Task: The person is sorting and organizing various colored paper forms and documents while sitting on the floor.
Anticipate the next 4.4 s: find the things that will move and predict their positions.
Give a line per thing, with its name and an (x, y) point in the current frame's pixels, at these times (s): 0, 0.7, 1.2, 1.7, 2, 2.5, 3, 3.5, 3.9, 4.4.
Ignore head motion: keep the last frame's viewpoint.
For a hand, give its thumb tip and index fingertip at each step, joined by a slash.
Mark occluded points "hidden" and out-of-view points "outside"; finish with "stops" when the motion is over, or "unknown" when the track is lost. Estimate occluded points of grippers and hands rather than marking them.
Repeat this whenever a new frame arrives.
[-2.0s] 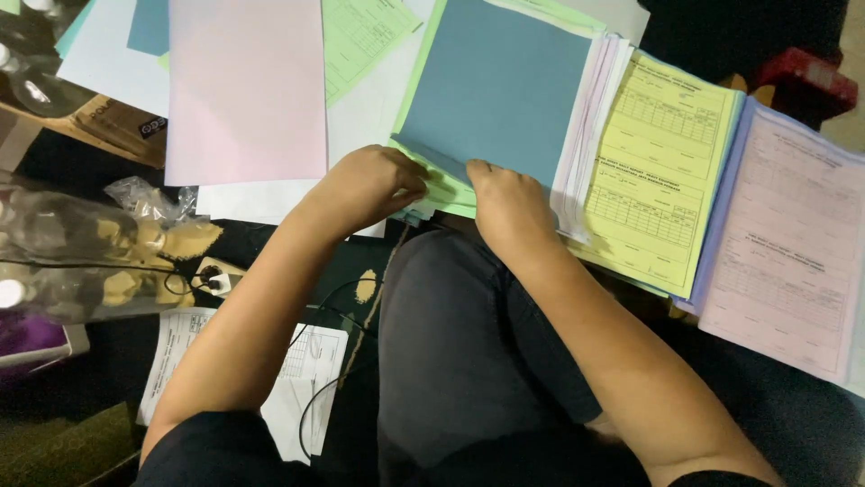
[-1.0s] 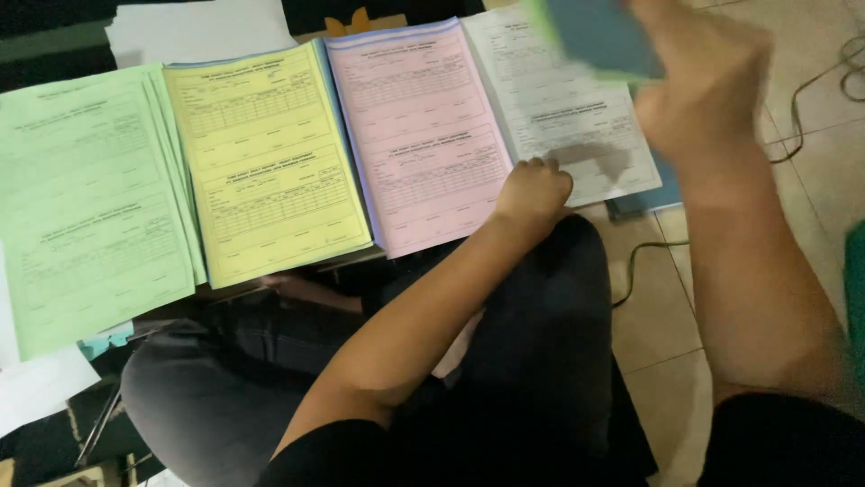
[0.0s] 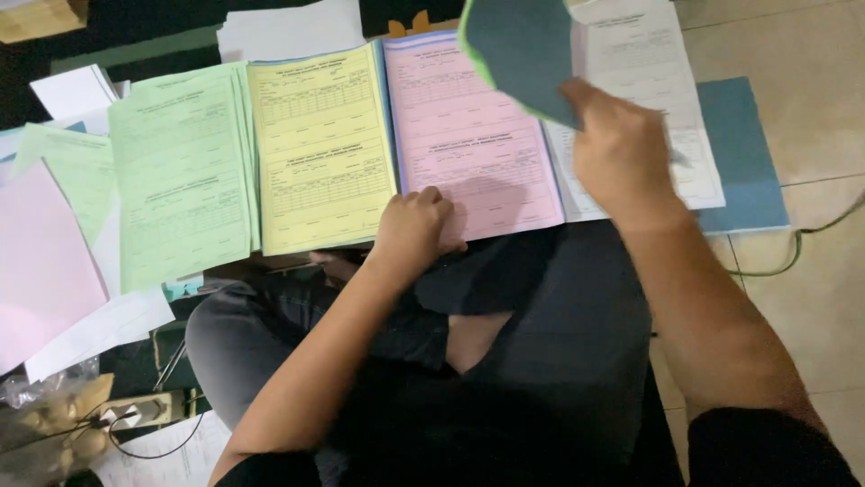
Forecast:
bundle of colored forms with blue cover: (524, 54) (471, 83) (309, 132) (294, 144) (256, 62) (172, 159) (174, 158) (175, 160) (231, 88) (376, 74)
left hand: (456, 246)/(443, 212) (361, 208)/(345, 188) (334, 244)/(318, 230) (299, 213)/(293, 219) (201, 244)/(180, 229) (193, 267)/(188, 253) (195, 267)/(190, 253) (149, 250)/(155, 253) (259, 236)/(250, 220) (589, 207)/(587, 198)
right hand: (589, 117)/(569, 89) (521, 119)/(532, 111) (351, 202)/(336, 188) (347, 218)/(341, 187) (309, 97)/(316, 86) (233, 217)/(223, 208) (218, 222)/(223, 212) (211, 239)/(211, 211) (289, 131)/(300, 132) unknown

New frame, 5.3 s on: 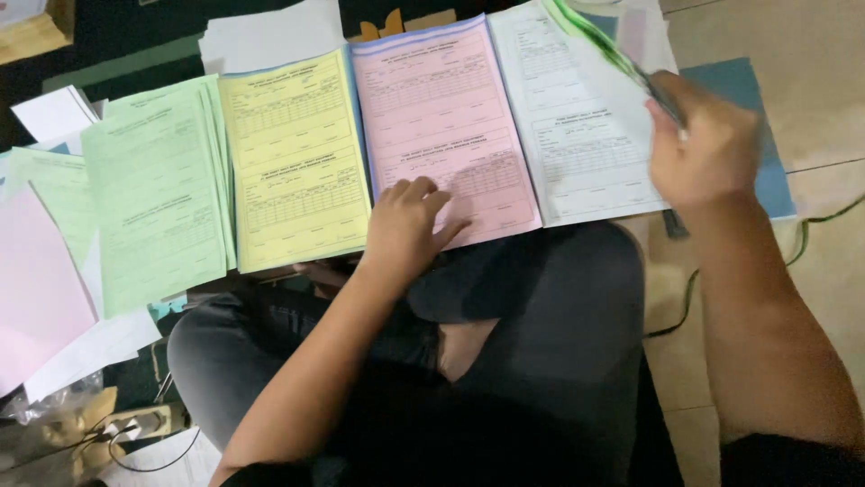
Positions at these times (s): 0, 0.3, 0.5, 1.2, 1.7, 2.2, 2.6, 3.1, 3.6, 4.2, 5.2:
bundle of colored forms with blue cover: (615, 57) (428, 128) (422, 134) (421, 139) (413, 142) (232, 118) (269, 156) (267, 158) (297, 136) (116, 203) (601, 59)
left hand: (466, 224)/(453, 197) (430, 259)/(425, 237) (428, 255)/(415, 241) (406, 243)/(411, 247) (377, 244)/(377, 254) (297, 262)/(281, 241) (293, 249)/(281, 240) (289, 248)/(279, 240) (189, 252)/(175, 242) (143, 304)/(140, 297) (500, 230)/(500, 224)
right hand: (650, 110)/(643, 89) (473, 197)/(448, 185) (466, 218)/(438, 204) (467, 228)/(447, 205) (507, 223)/(508, 202) (297, 177)/(284, 162) (311, 229)/(299, 214) (313, 230)/(303, 214) (341, 172)/(357, 165) (178, 248)/(173, 245) (712, 6)/(708, 15)

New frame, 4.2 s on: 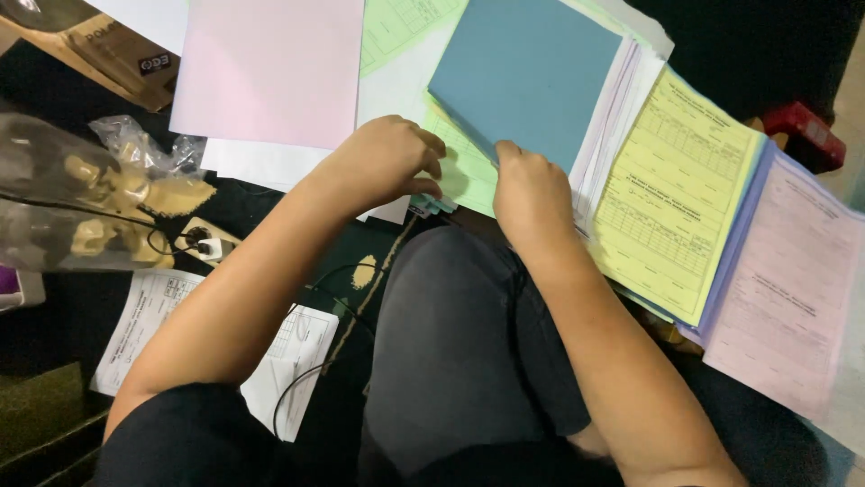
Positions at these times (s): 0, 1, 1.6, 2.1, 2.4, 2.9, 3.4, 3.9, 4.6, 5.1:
bundle of colored forms with blue cover: (534, 92) outside outside outside outside (802, 310) (777, 152) (693, 194) (697, 194) (823, 152)
left hand: (435, 188)/(430, 176) (814, 420)/(827, 420) (787, 420)/(789, 418) (801, 416)/(817, 394) (705, 386)/(705, 369) (755, 383)/(747, 376) (582, 277)/(581, 259) (588, 272)/(583, 255) (598, 260)/(586, 256) (482, 211)/(478, 165)
right hand: (517, 173)/(510, 164) outside (840, 449)/(843, 425) outside outside (734, 387)/(748, 355) (772, 250)/(779, 223) (652, 277)/(656, 260) (643, 282)/(653, 263) (856, 206)/outside

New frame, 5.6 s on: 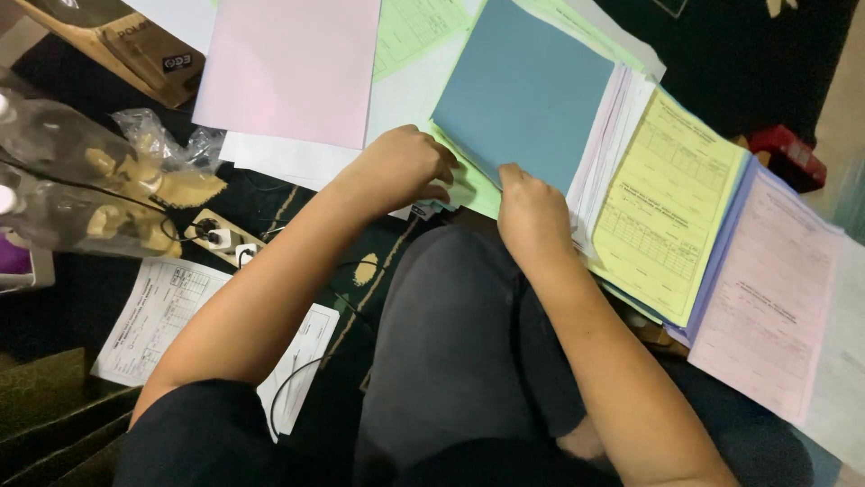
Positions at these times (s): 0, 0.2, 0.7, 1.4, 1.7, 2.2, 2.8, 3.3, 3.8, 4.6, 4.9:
bundle of colored forms with blue cover: (538, 108) (532, 113) (637, 133) outside outside outside (797, 330) (810, 338) outside (743, 213) (666, 70)
left hand: (442, 200)/(444, 182) (441, 190)/(434, 188) (653, 232)/(672, 184) (775, 436)/(778, 433) (844, 461)/(848, 459) (683, 407)/(704, 389) (683, 394)/(698, 386) (750, 412)/(742, 405) (582, 301)/(587, 277) (531, 211)/(531, 186) (461, 229)/(461, 197)
right hand: (512, 190)/(508, 179) (503, 193)/(500, 183) (651, 174)/(646, 182) outside (822, 468)/(835, 438) (840, 410)/(833, 382) (758, 412)/(755, 384) (738, 415)/(749, 384) outside (765, 262)/(772, 269) (678, 133)/(684, 108)

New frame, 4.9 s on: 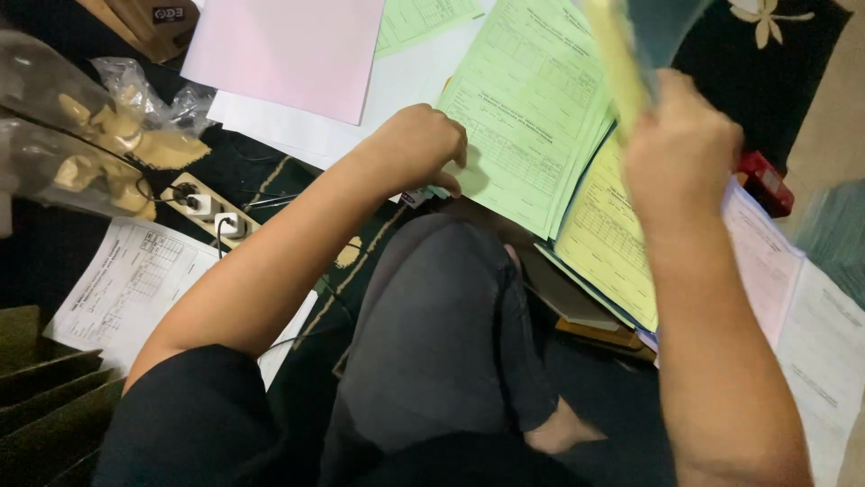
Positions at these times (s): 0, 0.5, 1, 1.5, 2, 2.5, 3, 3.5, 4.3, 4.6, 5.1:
bundle of colored forms with blue cover: (646, 47) (552, 85) (829, 201) (694, 284) (677, 282) (707, 291) outside (810, 281) (822, 306) (783, 312) (819, 332)
left hand: (452, 196)/(453, 166) (482, 159)/(466, 164) (673, 127)/(629, 90) (637, 234)/(630, 203) (652, 234)/(613, 217) (636, 245)/(631, 215) (719, 285)/(767, 229) (712, 255)/(724, 209) (736, 270)/(716, 213) (720, 278)/(769, 271) (742, 276)/(753, 243)
right hand: (655, 108)/(661, 84) (504, 189)/(512, 153) outside (765, 343)/(752, 333) (734, 345)/(715, 336) (750, 367)/(748, 348) (846, 422)/outside (797, 356)/(826, 350) (825, 379)/(850, 370) (782, 369)/(816, 333) (818, 396)/outside

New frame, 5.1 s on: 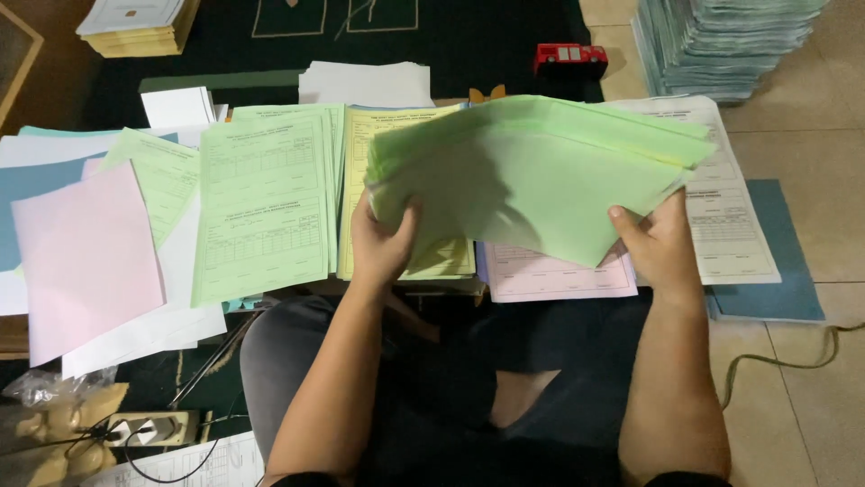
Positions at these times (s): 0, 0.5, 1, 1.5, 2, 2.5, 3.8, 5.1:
bundle of colored forms with blue cover: (530, 183) (531, 159) (542, 199) (553, 146) (530, 151) (554, 140) (542, 162) (564, 143)
left hand: (421, 203)/(408, 177) (438, 206)/(449, 172) (442, 221)/(415, 196) (421, 218)/(430, 182) (437, 191)/(419, 167) (426, 204)/(416, 172) (454, 192)/(422, 178) (433, 212)/(425, 185)
right hand: (610, 215)/(643, 167) (591, 212)/(587, 190) (610, 216)/(634, 190) (615, 211)/(619, 194) (591, 195)/(620, 176) (630, 203)/(648, 169) (609, 198)/(627, 189) (639, 210)/(664, 174)

